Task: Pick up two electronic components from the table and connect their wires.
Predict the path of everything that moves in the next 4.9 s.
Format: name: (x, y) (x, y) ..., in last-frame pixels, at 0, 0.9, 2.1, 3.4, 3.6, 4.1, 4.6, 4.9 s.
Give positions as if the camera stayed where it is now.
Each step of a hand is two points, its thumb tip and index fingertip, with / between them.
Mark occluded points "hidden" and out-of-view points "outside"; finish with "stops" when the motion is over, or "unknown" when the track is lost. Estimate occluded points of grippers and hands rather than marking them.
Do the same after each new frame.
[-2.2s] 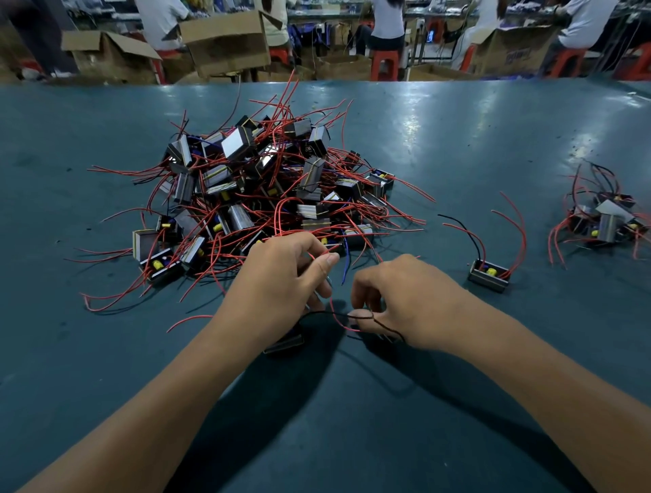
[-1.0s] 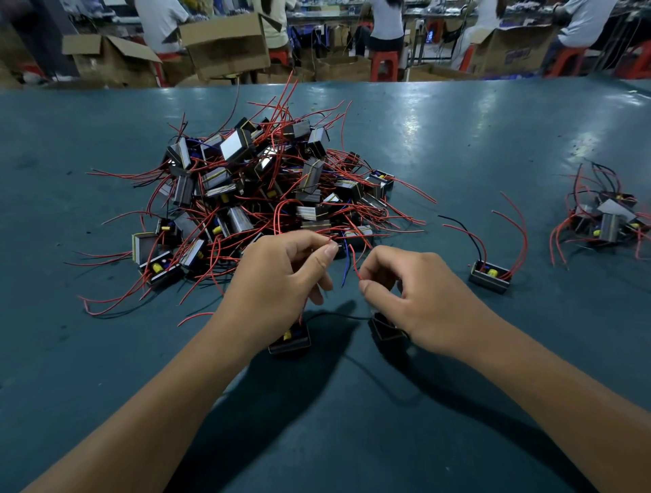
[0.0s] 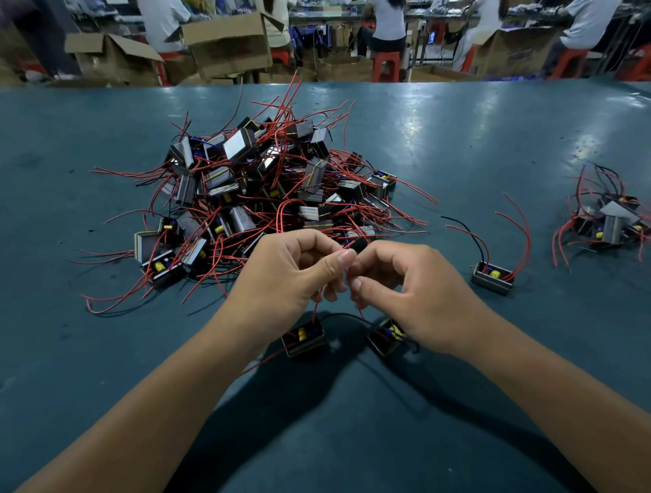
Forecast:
left hand: (352, 253)/(346, 265) (345, 259)/(351, 262) (341, 266)/(343, 269) (345, 260)/(340, 257) (341, 257)/(341, 262) (345, 260)/(343, 268) stops
right hand: (352, 282)/(352, 283) (368, 273)/(368, 280) (359, 270)/(362, 278) (364, 261)/(362, 269) (361, 260)/(361, 266) stops

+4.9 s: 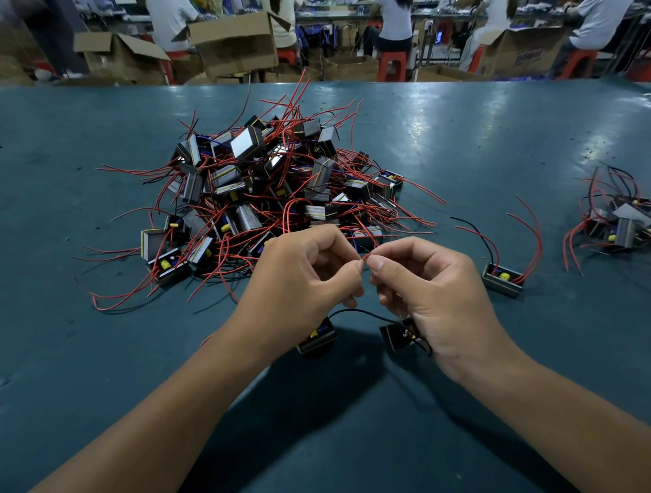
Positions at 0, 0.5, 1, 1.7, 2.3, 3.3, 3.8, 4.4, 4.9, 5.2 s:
left hand: (356, 262)/(356, 272) (368, 271)/(363, 277) (367, 259)/(354, 273) (356, 272)/(356, 266) (352, 274)/(349, 293) (368, 271)/(348, 287) (359, 280)/(359, 266) (366, 279)/(350, 294) (356, 277)/(358, 268) (355, 275)/(357, 268)
right hand: (368, 261)/(367, 263) (371, 259)/(373, 267) (362, 274)/(367, 281) (363, 281)/(366, 287) (358, 287)/(360, 292) (364, 281)/(364, 283) (367, 281)/(370, 285) (366, 284)/(368, 288) (370, 278)/(375, 285) (370, 278)/(375, 286)

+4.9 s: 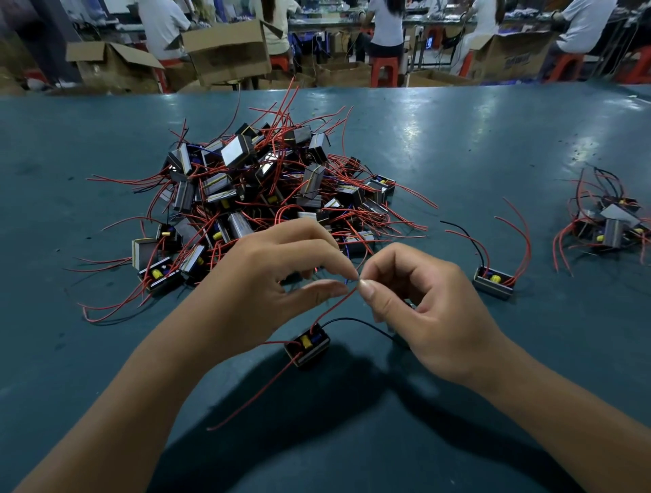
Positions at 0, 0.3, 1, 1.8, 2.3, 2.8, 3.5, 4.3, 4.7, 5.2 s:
black electronic module with wires: hidden hidden hidden (399, 334) (398, 331) (397, 328) hidden hidden hidden (398, 314)
left hand: (346, 284)/(348, 275) (345, 282)/(347, 274) (347, 281)/(340, 289) (351, 268)/(350, 270) (357, 271)/(347, 291) (351, 276)/(348, 265) (354, 270)/(347, 302) (351, 269)/(346, 271) (347, 283)/(344, 285) (342, 295)/(337, 307)

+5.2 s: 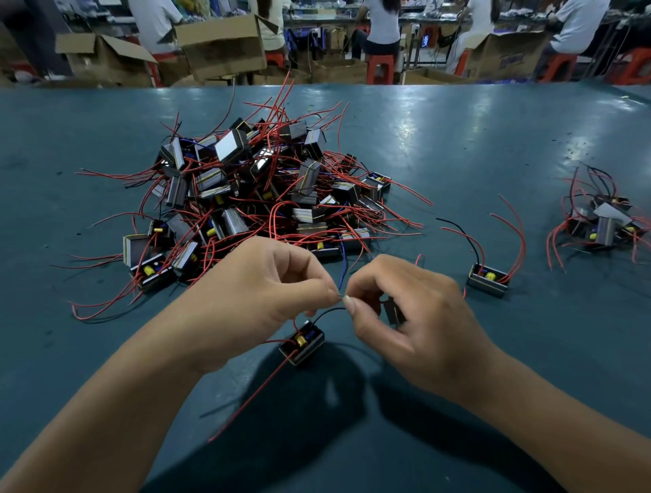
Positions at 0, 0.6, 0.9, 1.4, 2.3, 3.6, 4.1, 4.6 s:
black electronic module with wires: (394, 311) (400, 307) (403, 305) (408, 302) hidden hidden hidden hidden
left hand: (338, 292)/(332, 304) (356, 269)/(341, 274) (357, 275)/(340, 281) (331, 254)/(326, 280) (354, 270)/(344, 276) (353, 262)/(342, 273) (344, 265)/(339, 295) (348, 278)/(336, 295)
right hand: (349, 292)/(354, 300) (353, 293)/(357, 301) (354, 293)/(360, 298) (359, 282)/(367, 292) (347, 288)/(347, 291) (351, 282)/(351, 287) (351, 286)/(354, 295) (356, 282)/(360, 292)

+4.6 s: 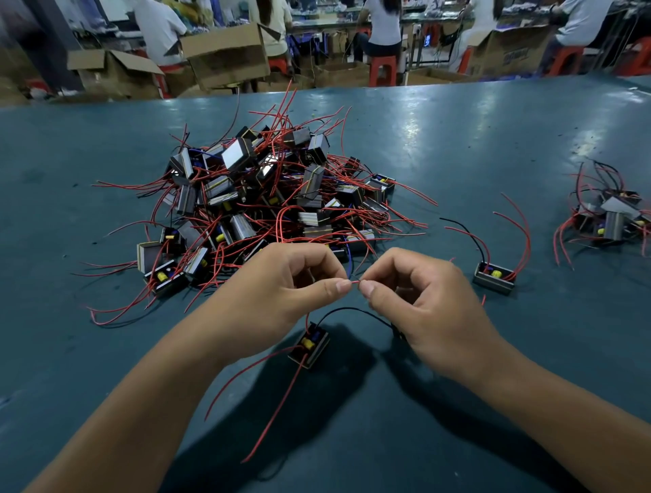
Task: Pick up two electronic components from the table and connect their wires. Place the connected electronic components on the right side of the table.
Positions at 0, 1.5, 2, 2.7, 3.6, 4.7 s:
black electronic module with wires: (309, 346) (350, 320) (365, 324) (592, 163) (595, 199) (595, 199)
black electronic module with wires: hidden (383, 326) (390, 316) (633, 158) (636, 193) (636, 193)
black electronic module with wires: (312, 180) (312, 180) (312, 180) (312, 180) (312, 180) (315, 166)
left hand: (353, 280)/(342, 296) (364, 318)/(345, 307) (343, 327)/(351, 315) (355, 296)/(368, 305) (369, 273)/(361, 221) (321, 237)/(323, 231)
right hand: (360, 283)/(365, 293) (388, 304)/(389, 314) (351, 352)/(376, 305) (576, 172)/(641, 188) (353, 248)/(349, 231) (313, 160)/(326, 163)

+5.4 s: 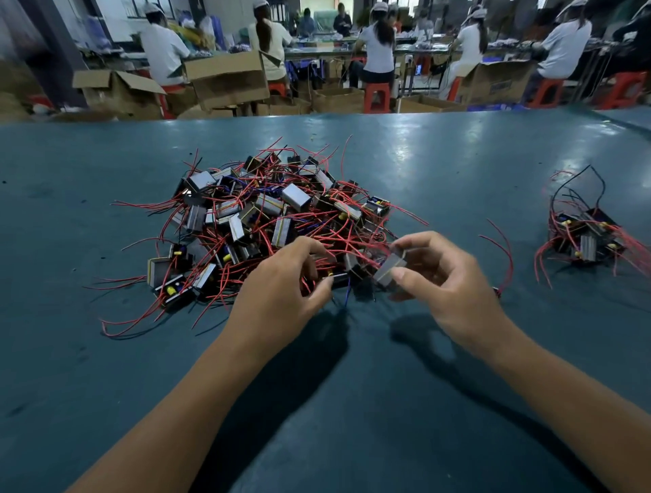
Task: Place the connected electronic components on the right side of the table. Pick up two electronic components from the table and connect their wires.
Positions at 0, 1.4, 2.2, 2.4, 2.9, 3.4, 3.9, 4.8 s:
black electronic module with wires: (389, 269) (336, 374) (348, 351) (352, 357) (363, 341) (364, 338) (355, 351) (349, 353)
left hand: (332, 279)/(327, 254) (341, 385)/(343, 366) (355, 346)/(340, 336) (350, 336)/(339, 333) (338, 319)/(331, 319) (359, 307)/(356, 304) (307, 345)/(315, 344) (350, 365)/(355, 336)
right hand: (391, 271)/(393, 250) (393, 289)/(387, 284) (358, 319)/(358, 320) (350, 331)/(357, 329) (384, 325)/(388, 323) (378, 306)/(385, 316) (385, 320)/(383, 319) (387, 336)/(371, 325)

